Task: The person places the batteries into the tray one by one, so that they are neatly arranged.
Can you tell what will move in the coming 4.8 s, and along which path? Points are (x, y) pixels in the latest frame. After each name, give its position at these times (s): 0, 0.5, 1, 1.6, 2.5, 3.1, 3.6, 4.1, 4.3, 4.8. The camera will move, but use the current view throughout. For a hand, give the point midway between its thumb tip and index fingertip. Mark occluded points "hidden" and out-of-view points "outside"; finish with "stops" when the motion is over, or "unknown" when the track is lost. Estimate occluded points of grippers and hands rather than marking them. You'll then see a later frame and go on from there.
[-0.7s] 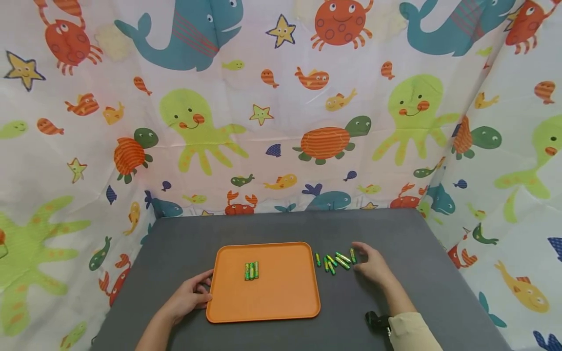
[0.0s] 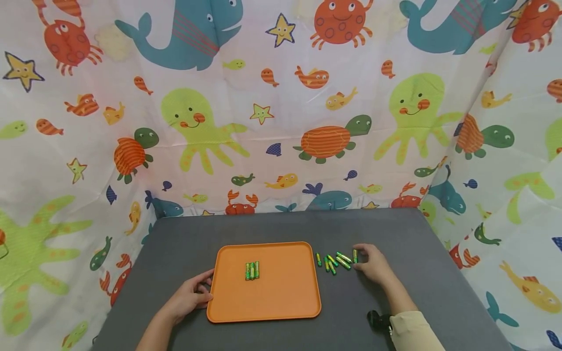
green and gold battery: (355, 256) (360, 252) (349, 248) (330, 239) (300, 244) (286, 247) (268, 255) (264, 266) (262, 267) (260, 269)
right hand: (355, 255) (360, 250) (349, 246) (330, 238) (299, 243) (286, 246) (269, 255) (264, 265) (262, 267) (260, 268)

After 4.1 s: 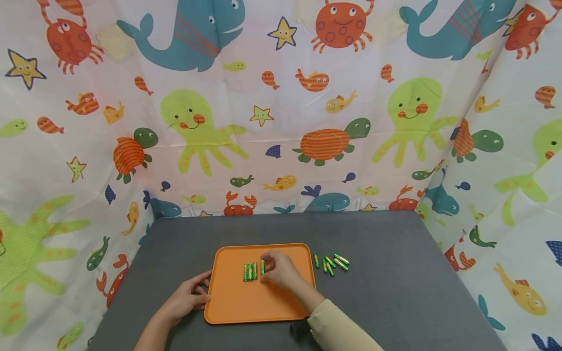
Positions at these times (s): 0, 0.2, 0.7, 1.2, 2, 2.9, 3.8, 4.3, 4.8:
right hand: (263, 267) (261, 268) (259, 270) (260, 269) (276, 251) (316, 243) (352, 253) (346, 257) (341, 259)

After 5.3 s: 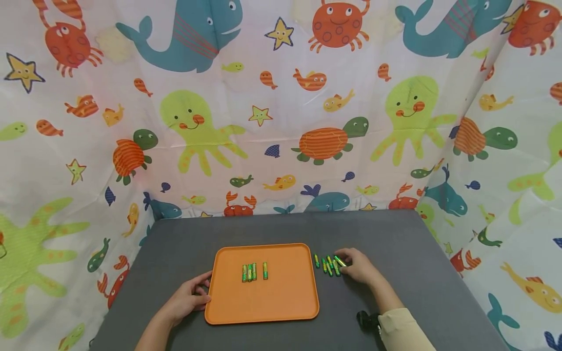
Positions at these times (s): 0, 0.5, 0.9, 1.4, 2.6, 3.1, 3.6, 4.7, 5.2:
green and gold battery: (340, 261) (343, 263) (344, 262) (341, 253) (297, 252) (280, 261) (271, 269) (264, 272) (264, 272)
right hand: (339, 261) (343, 264) (344, 262) (340, 252) (297, 253) (279, 260) (271, 269) (271, 263) (284, 251)

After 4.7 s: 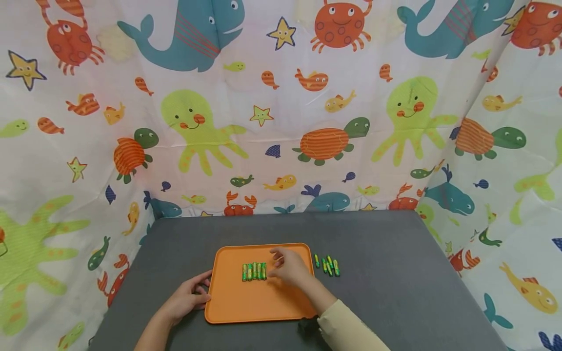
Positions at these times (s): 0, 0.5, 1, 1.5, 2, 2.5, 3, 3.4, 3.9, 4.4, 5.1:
green and gold battery: (336, 267) (336, 267) (336, 267) (336, 267) (336, 267) (336, 269) (339, 263) (322, 257) (291, 258) (272, 267) (268, 269)
right hand: (271, 262) (284, 250) (306, 248) (325, 254) (339, 264) (338, 270) (339, 263) (323, 257) (291, 259) (273, 266) (271, 267)

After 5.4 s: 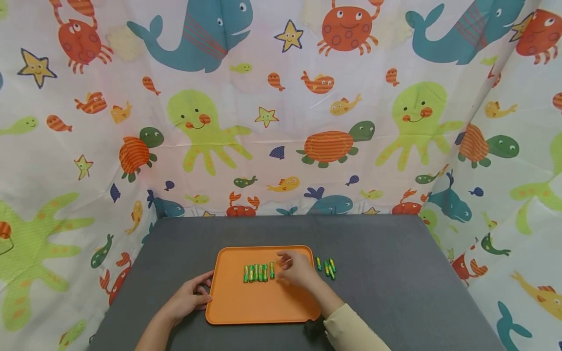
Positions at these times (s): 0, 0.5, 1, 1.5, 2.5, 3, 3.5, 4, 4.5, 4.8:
green and gold battery: (333, 265) (333, 265) (333, 265) (333, 266) (326, 260) (300, 261) (281, 269) (275, 270) stops
right hand: (279, 263) (304, 251) (328, 254) (334, 265) (325, 258) (300, 259) (280, 268) (277, 268) (300, 255) (317, 256)

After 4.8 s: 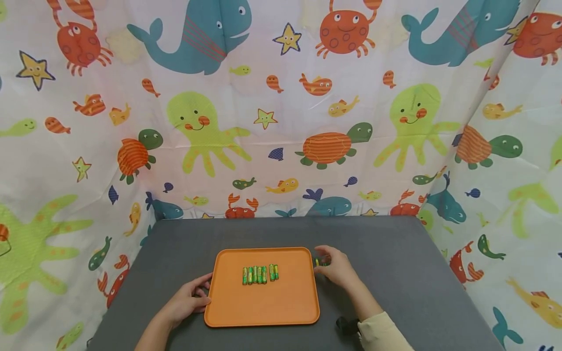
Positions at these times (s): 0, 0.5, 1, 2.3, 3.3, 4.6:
green and gold battery: (330, 273) (330, 271) (332, 270) (278, 271) stops
right hand: (316, 257) (327, 269) (330, 271) (278, 270) (311, 259) (323, 264)

